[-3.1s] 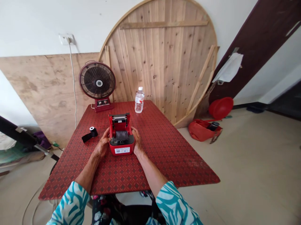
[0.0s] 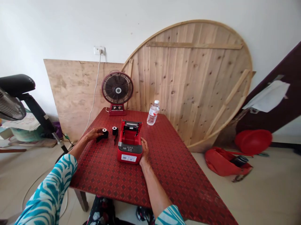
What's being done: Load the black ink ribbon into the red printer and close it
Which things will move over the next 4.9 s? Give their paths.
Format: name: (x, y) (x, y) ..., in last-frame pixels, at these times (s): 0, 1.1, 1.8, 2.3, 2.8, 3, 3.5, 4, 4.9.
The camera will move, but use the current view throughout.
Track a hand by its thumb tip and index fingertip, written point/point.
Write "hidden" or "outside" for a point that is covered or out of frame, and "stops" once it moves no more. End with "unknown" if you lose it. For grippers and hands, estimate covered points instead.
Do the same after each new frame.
black ink ribbon roll: (105, 133) (129, 139) stops
left hand: (106, 135)/(106, 132) (130, 143)/(132, 141) (129, 142)/(130, 144) (128, 152)/(130, 151) (125, 153)/(128, 150) (124, 153)/(128, 149) (118, 138)/(119, 133) (120, 136)/(120, 129) (121, 141)/(122, 131)
right hand: (142, 141)/(140, 137) (141, 140)/(139, 137) (141, 140)/(139, 137) (141, 140)/(139, 137) (143, 125)/(142, 124) (145, 126)/(140, 128) (140, 136)/(140, 136) (141, 137)/(140, 135) (142, 140)/(140, 136)

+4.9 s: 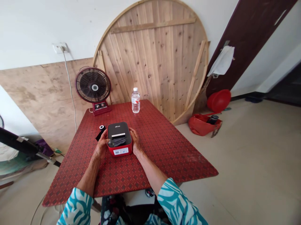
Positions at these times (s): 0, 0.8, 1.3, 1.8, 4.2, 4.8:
black ink ribbon roll: (118, 136) (118, 136) (118, 136) (118, 134) (93, 137) (93, 136)
left hand: (109, 140)/(109, 129) (110, 140)/(111, 130) (110, 140)/(109, 131) (118, 131)/(120, 130) (100, 130)/(102, 127) (104, 129)/(104, 126)

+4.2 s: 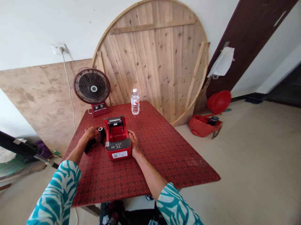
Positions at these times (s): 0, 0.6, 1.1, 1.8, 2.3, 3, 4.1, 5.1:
black ink ribbon roll: (102, 132) (101, 130) (118, 134) (119, 137) stops
left hand: (99, 132)/(101, 129) (102, 132)/(102, 128) (119, 137)/(119, 136) (117, 142)/(119, 141) (119, 149)/(121, 149) (116, 152)/(119, 148) (109, 136)/(106, 129) (77, 133)/(76, 132)

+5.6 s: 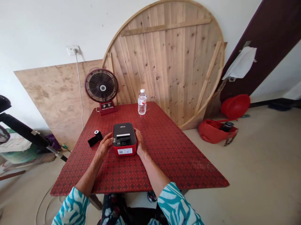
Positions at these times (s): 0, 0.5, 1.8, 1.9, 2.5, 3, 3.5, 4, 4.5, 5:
black ink ribbon roll: (124, 135) (124, 135) (124, 135) (124, 135) (125, 133) (103, 121) (108, 130) stops
black ink ribbon roll: (98, 134) (98, 134) (98, 134) (98, 134) (98, 134) (98, 134) (98, 134) (98, 135) (117, 130) (125, 132)
left hand: (113, 138)/(114, 133) (114, 139)/(115, 132) (115, 138)/(115, 130) (117, 134)/(120, 130) (125, 138)/(128, 135) (104, 124)/(104, 118) (108, 131)/(109, 128) (100, 137)/(100, 133) (117, 134)/(119, 128) (125, 136)/(126, 136)

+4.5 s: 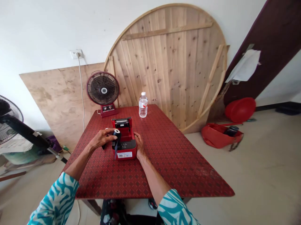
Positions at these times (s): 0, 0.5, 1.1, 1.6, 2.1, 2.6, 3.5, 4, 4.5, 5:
black ink ribbon roll: (116, 134) (125, 136) (125, 138) (124, 138) (123, 137) (123, 137) (123, 137) (123, 137) (123, 137) (123, 134)
left hand: (116, 137)/(118, 131) (124, 139)/(126, 139) (123, 141)/(126, 142) (125, 149)/(127, 149) (123, 151)/(126, 148) (113, 136)/(112, 131) (114, 142)/(115, 132) (114, 143)/(116, 134) (114, 142)/(114, 133) (122, 131)/(126, 132)
right hand: (135, 135)/(133, 132) (135, 135)/(132, 132) (135, 135)/(132, 132) (135, 136)/(133, 133) (133, 117)/(128, 123) (132, 133)/(131, 129) (135, 134)/(133, 132) (135, 135)/(133, 132) unknown

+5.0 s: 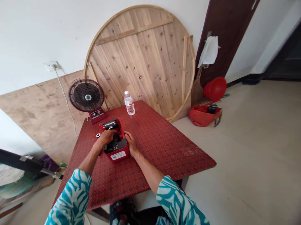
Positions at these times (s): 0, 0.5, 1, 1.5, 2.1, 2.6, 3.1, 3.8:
black ink ribbon roll: (99, 136) (99, 136) (99, 136) (99, 136) (95, 135) (115, 135) (116, 137) (116, 140)
black ink ribbon roll: (115, 137) (115, 136) (92, 131) (92, 143) stops
left hand: (114, 134)/(118, 134) (115, 140)/(118, 138) (97, 134)/(96, 128) (94, 141)/(94, 139) (95, 135)/(94, 133) (117, 140)/(115, 135) (117, 140)/(118, 138) (113, 143)/(115, 144)

